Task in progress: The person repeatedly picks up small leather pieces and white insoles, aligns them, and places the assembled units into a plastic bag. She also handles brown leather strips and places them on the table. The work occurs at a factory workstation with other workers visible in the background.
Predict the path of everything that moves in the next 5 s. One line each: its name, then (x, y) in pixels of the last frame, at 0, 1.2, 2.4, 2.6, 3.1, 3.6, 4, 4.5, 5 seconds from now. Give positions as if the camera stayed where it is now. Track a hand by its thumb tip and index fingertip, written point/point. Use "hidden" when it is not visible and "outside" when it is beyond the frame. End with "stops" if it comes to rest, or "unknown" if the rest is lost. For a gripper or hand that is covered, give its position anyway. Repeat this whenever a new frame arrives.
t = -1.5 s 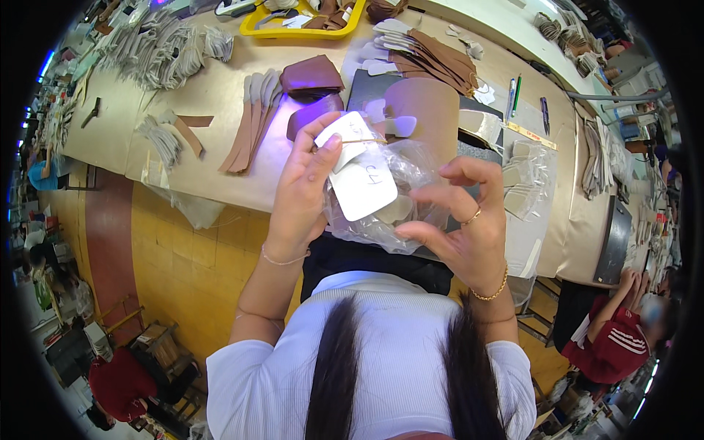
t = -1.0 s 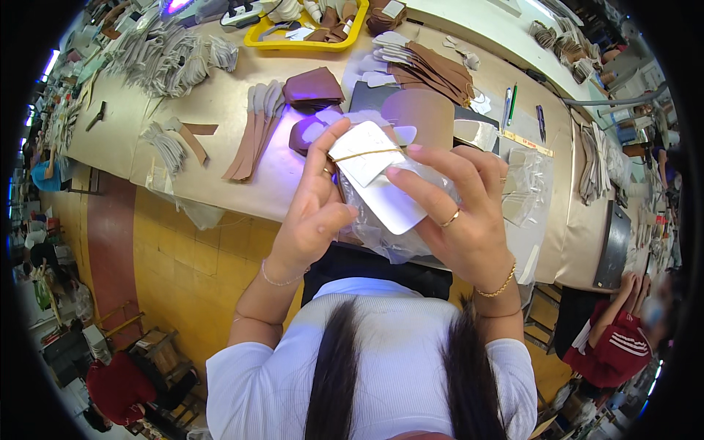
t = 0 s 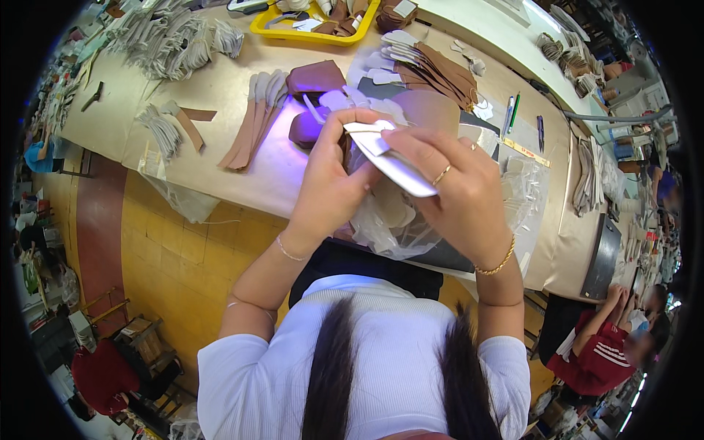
white card tags: (391, 157) (555, 121) (495, 98) stops
clear plastic bag: (391, 220) (337, 205) (392, 140) (383, 129) (374, 135) (380, 133) (395, 128) (479, 175) (561, 317)
bundle of white-tipped brown leather strips: (343, 104) (348, 122) (342, 69) (345, 68) (354, 79) (348, 80) (340, 65) (337, 80) (325, 76)
bunch of small grey pieces: (389, 205) (315, 203) (369, 154) (374, 143) (371, 159) (374, 173) (507, 156) (537, 184) hidden
left hand: (388, 165)/(375, 117) (326, 149)/(320, 113) (355, 104)/(336, 69) (363, 105)/(337, 64) (358, 155)/(334, 75) (357, 161)/(336, 81) (347, 151)/(326, 69) (263, 84)/(293, 44) (271, 41)/(291, 24)
right hand: (410, 174)/(394, 141) (561, 127)/(550, 118) (496, 107)/(490, 77) (417, 154)/(418, 126) (394, 169)/(394, 134) (385, 185)/(387, 162) (486, 154)/(505, 145) (516, 185)/(536, 178) (551, 323)/(555, 310)

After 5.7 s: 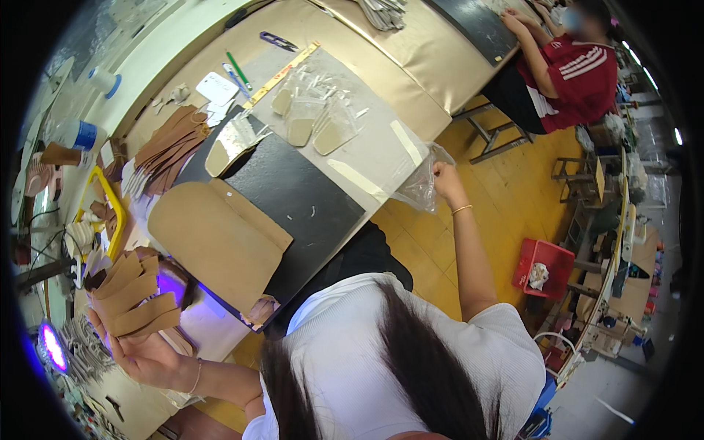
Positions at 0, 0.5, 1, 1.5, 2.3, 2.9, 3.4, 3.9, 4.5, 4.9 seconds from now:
bundle of white-tipped brown leather strips: (132, 295) (134, 293) (134, 301) (142, 296) (127, 275) (156, 292) (63, 231) (120, 229) (97, 321) (150, 322)
bunch of small grey pieces: hidden (462, 167) (439, 169) (257, 175) (242, 198) stops
yellow rubber band: hidden hidden hidden hidden hidden (125, 246) (91, 223) (109, 169) hidden hidden
single white-tipped brown leather strip: hidden hidden hidden hidden hidden hidden hidden (87, 218) (124, 283) (151, 317)
left hand: (109, 336)/(95, 309) (107, 330)/(93, 305) (112, 344)/(95, 317) (115, 341)/(98, 303) (85, 313)/(87, 268) (87, 270)/(105, 236) (54, 297)/(44, 223) (66, 214)/(95, 144) (63, 312)/(52, 252) (174, 372)/(172, 319)
right hand: (428, 177)/(430, 171) (457, 162)/(463, 160) (432, 167)/(440, 164) (259, 186)/(261, 160) (190, 228)/(120, 247) (149, 291)/(132, 301) (23, 246)/(37, 219) unknown

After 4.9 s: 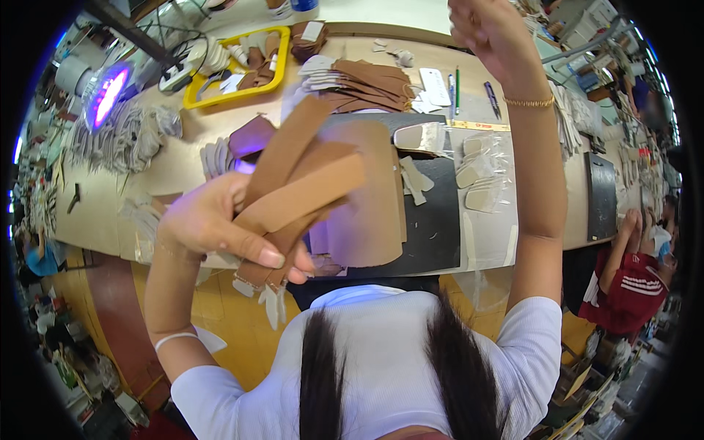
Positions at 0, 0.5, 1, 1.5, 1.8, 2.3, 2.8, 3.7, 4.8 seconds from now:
bundle of white-tipped brown leather strips: (292, 198) (297, 164) (311, 172) (332, 201) (337, 206) (338, 190) (329, 169) (329, 149) (353, 87)
single white-tipped brown leather strip: (299, 196) (284, 151) (287, 136) (294, 199) (294, 143) outside (315, 190) hidden hidden
left hand: (277, 261)/(307, 214) (275, 129)/(314, 131) (258, 120)/(305, 130) (267, 142)/(299, 153) (327, 191)/(346, 159) (326, 177)/(347, 156) (320, 169)/(334, 144) (317, 202)/(335, 177) (327, 92)/(308, 74)
right hand: outside/(462, 1) (399, 83)/(406, 72) (306, 201)/(267, 187) (311, 187)/(302, 177) (312, 158)/(316, 144) (457, 0)/outside (342, 257)/(334, 220) (347, 118)/(329, 108) (458, 95)/(454, 84)

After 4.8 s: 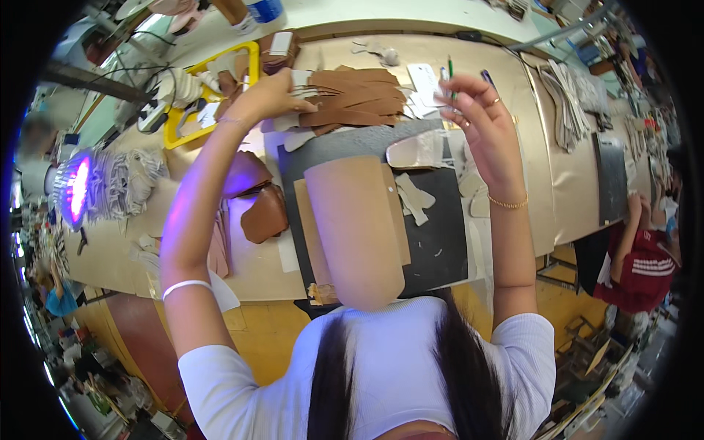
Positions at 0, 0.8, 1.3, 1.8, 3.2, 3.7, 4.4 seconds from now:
bunch of small grey pieces: (414, 198) (419, 189) (418, 139) (416, 127) (392, 129) (343, 130) (331, 176)
left hand: (310, 109)/(287, 91) (371, 170)/(366, 136) (405, 146)/(426, 142) (401, 127)/(399, 141) (376, 132)/(383, 132) (343, 145)/(349, 144) (324, 190)/(317, 170)
right hand: (455, 101)/(449, 87) (410, 194)/(416, 184) (413, 145)/(417, 125) (428, 140)/(422, 113) (429, 124)/(423, 104) (382, 134)/(383, 100) (404, 93)/(405, 94)

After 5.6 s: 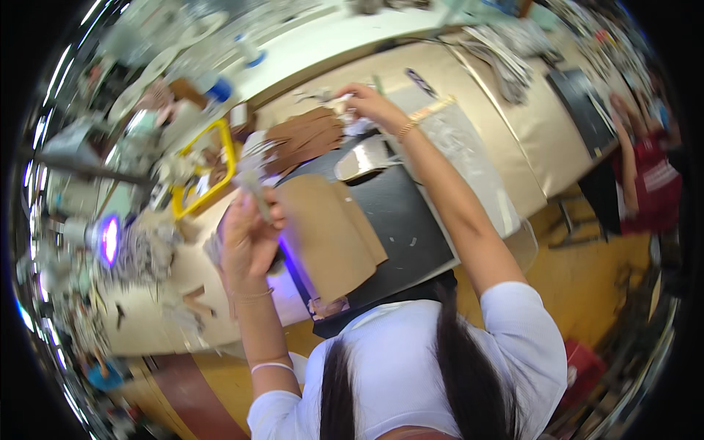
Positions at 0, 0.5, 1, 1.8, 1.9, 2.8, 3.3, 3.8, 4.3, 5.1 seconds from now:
bunch of small grey pieces: (253, 192) (265, 211) (252, 208) (248, 229) (233, 227) (241, 225) (295, 226) (196, 189) (193, 187) hidden
yellow rubber band: hidden hidden hidden (261, 240) (249, 216) (251, 212) (297, 227) hidden hidden hidden
left hand: (246, 199)/(258, 184) (257, 221)/(269, 211) (245, 219)/(259, 207) (236, 240)/(254, 219) (233, 245)/(241, 222) (244, 242)/(247, 217) (289, 246)/(281, 239) (196, 205)/(192, 206) (178, 175)/(173, 181) (223, 251)/(224, 238)
right hand: (349, 105)/(340, 98) (361, 102)/(349, 89) (321, 106)/(323, 108) (320, 279)/(275, 243) (351, 173)/(280, 139) (325, 201)/(273, 167) (290, 258)/(273, 207) (316, 215)/(315, 190) (362, 188)/(361, 180) (434, 152)/(429, 141)

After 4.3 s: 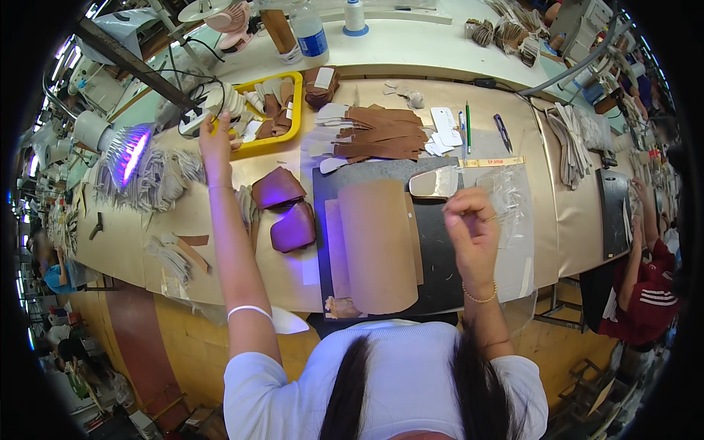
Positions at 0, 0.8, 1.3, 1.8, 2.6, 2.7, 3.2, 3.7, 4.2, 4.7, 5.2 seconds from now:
brown leather piece: (293, 228) (293, 228) (293, 228) (293, 228) (295, 228) (296, 228) (295, 226) (295, 226) (315, 233) (379, 271) (376, 266)
beige insole piece with clear tape: hidden hidden hidden (498, 229) (498, 229) (498, 229) (518, 232) (536, 220) (492, 224) (418, 271) (403, 275)
left hand: (227, 111)/(216, 115) (260, 218)/(264, 203) (263, 241)/(260, 229) (282, 242)/(272, 230) (289, 238)/(276, 233) (289, 237)/(276, 234) (284, 231)/(275, 229) (281, 228)/(275, 231) (309, 246)/(303, 245) (363, 260)/(364, 269) (357, 247)/(367, 275)
right hand: (445, 218)/(451, 211) (503, 207)/(503, 195) (500, 238)/(502, 219) (502, 235)/(511, 221) (508, 259)/(519, 249) (508, 259)/(520, 249) (524, 238)/(533, 237) (537, 225)/(543, 222) (493, 232)/(494, 222) (437, 258)/(439, 254) (407, 262)/(416, 260)

